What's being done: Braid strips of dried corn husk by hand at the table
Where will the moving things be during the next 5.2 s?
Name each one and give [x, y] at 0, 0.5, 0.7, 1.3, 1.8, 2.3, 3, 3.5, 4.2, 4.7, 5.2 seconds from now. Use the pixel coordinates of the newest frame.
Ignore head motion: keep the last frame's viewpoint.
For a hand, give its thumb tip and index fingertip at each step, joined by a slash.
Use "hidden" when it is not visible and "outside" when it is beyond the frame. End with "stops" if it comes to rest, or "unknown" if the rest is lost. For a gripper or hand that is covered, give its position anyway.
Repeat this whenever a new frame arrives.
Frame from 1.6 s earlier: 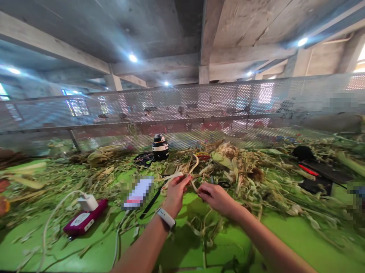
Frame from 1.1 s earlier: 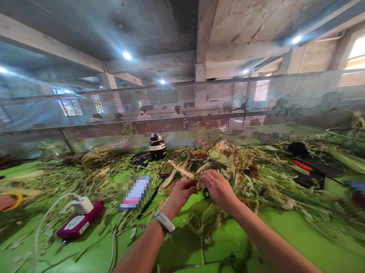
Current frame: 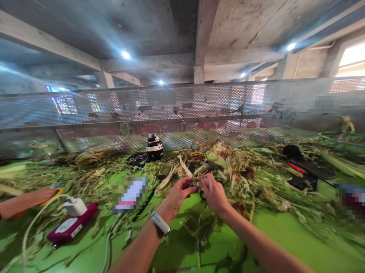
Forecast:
braided corn husk strips: [197, 181] [192, 178] [189, 179] [192, 179] [190, 183] [191, 179] [197, 175] [194, 178] [192, 179] [189, 178] [185, 183]
left hand: [200, 189]/[196, 182] [194, 183]/[189, 180] [192, 182]/[188, 179] [192, 187]/[191, 182] [190, 192]/[194, 190] [191, 183]/[181, 168] [193, 180]/[194, 184] unknown
right hand: [203, 179]/[201, 181] [197, 182]/[201, 169] [194, 188]/[192, 183] [196, 191]/[196, 193] [197, 191]/[195, 192] [199, 181]/[200, 186] [199, 180]/[201, 183] [197, 181]/[198, 183] [194, 190]/[191, 186] [196, 187]/[190, 184] [188, 205]/[182, 202]

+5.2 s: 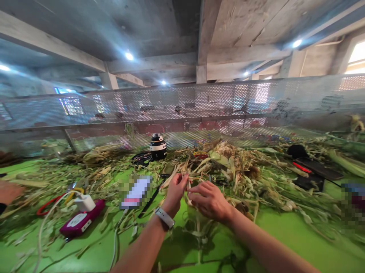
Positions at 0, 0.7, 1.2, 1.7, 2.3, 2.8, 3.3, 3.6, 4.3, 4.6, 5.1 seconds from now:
braided corn husk strips: [189, 182] [187, 181] [188, 179] [194, 178] [201, 175] [200, 177] [198, 177] [198, 176] [198, 181] stops
left hand: [190, 173]/[187, 179] [188, 172]/[184, 178] [187, 171]/[184, 177] [194, 177]/[191, 185] [200, 183]/[198, 183] [198, 180]/[195, 179] [195, 179]/[188, 179] [197, 180]/[189, 179] [199, 183]/[192, 181] [201, 184]/[195, 183] [201, 185]/[198, 186]
right hand: [192, 203]/[186, 200] [195, 209]/[184, 197] [195, 190]/[191, 184] [201, 188]/[194, 185] [206, 176]/[204, 182] [202, 176]/[205, 178] [209, 174]/[202, 176] [207, 174]/[207, 188] [203, 183]/[203, 194] stops

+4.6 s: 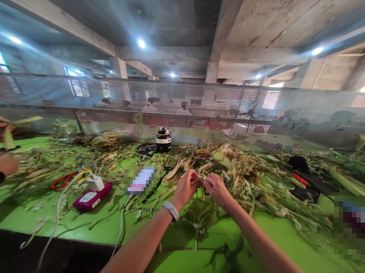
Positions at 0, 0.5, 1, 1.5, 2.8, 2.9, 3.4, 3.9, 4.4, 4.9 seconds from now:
braided corn husk strips: [201, 179] [203, 179] [203, 178] [205, 181] [208, 188] [209, 189] [212, 194] [207, 183] [208, 185] [198, 173]
left hand: [203, 181]/[197, 179] [204, 182]/[200, 182] [204, 181]/[198, 181] [205, 191]/[203, 187] [211, 193]/[209, 197] [211, 192]/[210, 196] [215, 202]/[215, 208] [210, 188]/[207, 191] [208, 185]/[204, 190] [201, 174]/[205, 172]
right hand: [204, 180]/[205, 189] [204, 180]/[206, 189] [206, 180]/[205, 176] [206, 183]/[207, 185] [207, 177]/[206, 181] [205, 181]/[205, 183] [205, 179]/[204, 184] [207, 178]/[211, 185] [212, 171]/[213, 173] [198, 185]/[197, 186]

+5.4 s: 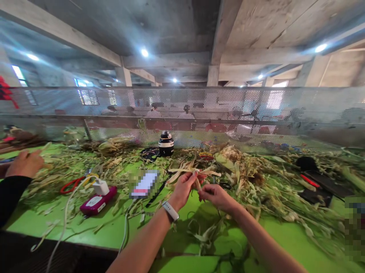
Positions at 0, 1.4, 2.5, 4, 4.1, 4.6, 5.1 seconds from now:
braided corn husk strips: [194, 174] [207, 189] [204, 188] [201, 174] [202, 175] [199, 172] [201, 179]
left hand: [198, 172]/[199, 175] [217, 199]/[212, 207] [210, 185]/[203, 195] [203, 178]/[203, 174] [206, 180]/[207, 177] [201, 175]/[201, 173] [205, 181]/[204, 182]
right hand: [199, 191]/[203, 199] [204, 185]/[203, 187] [210, 176]/[212, 179] [201, 185]/[203, 193] [202, 186]/[202, 192] [197, 188]/[200, 196] [209, 176]/[211, 189]

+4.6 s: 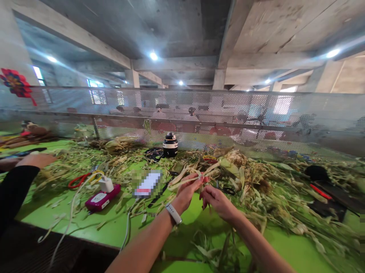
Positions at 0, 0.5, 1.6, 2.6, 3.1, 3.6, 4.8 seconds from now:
braided corn husk strips: [202, 175] [204, 182] [210, 189] [211, 197] [212, 202] [201, 180] [206, 181]
left hand: [205, 179]/[204, 176] [209, 185]/[208, 186] [211, 188]/[210, 197] [218, 200]/[212, 205] [219, 205]/[213, 215] [204, 178]/[203, 186] [206, 183]/[209, 182]
right hand: [200, 192]/[203, 200] [213, 180]/[214, 193] [214, 183]/[210, 184] [207, 185]/[207, 188] [208, 184]/[208, 189] [207, 187]/[210, 197] [223, 175]/[223, 181]

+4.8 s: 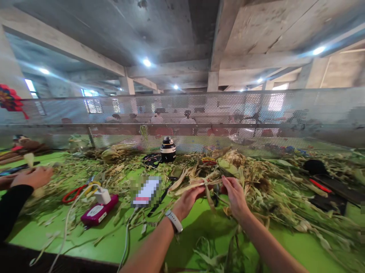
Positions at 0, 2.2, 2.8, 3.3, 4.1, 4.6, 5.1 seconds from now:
braided corn husk strips: [205, 184] [197, 177] [200, 177] [204, 180] [208, 181] [208, 179] [196, 179]
left hand: [205, 186]/[209, 184] [200, 181]/[201, 182] [200, 181]/[200, 177] [208, 190]/[206, 179] [196, 188]/[201, 181] [203, 188]/[209, 184] [198, 179]/[204, 183]
right hand: [222, 176]/[223, 183] [207, 190]/[203, 181] [208, 191]/[205, 186] [216, 192]/[214, 188] [213, 183]/[216, 189] [213, 182]/[214, 188] [199, 192]/[203, 200]

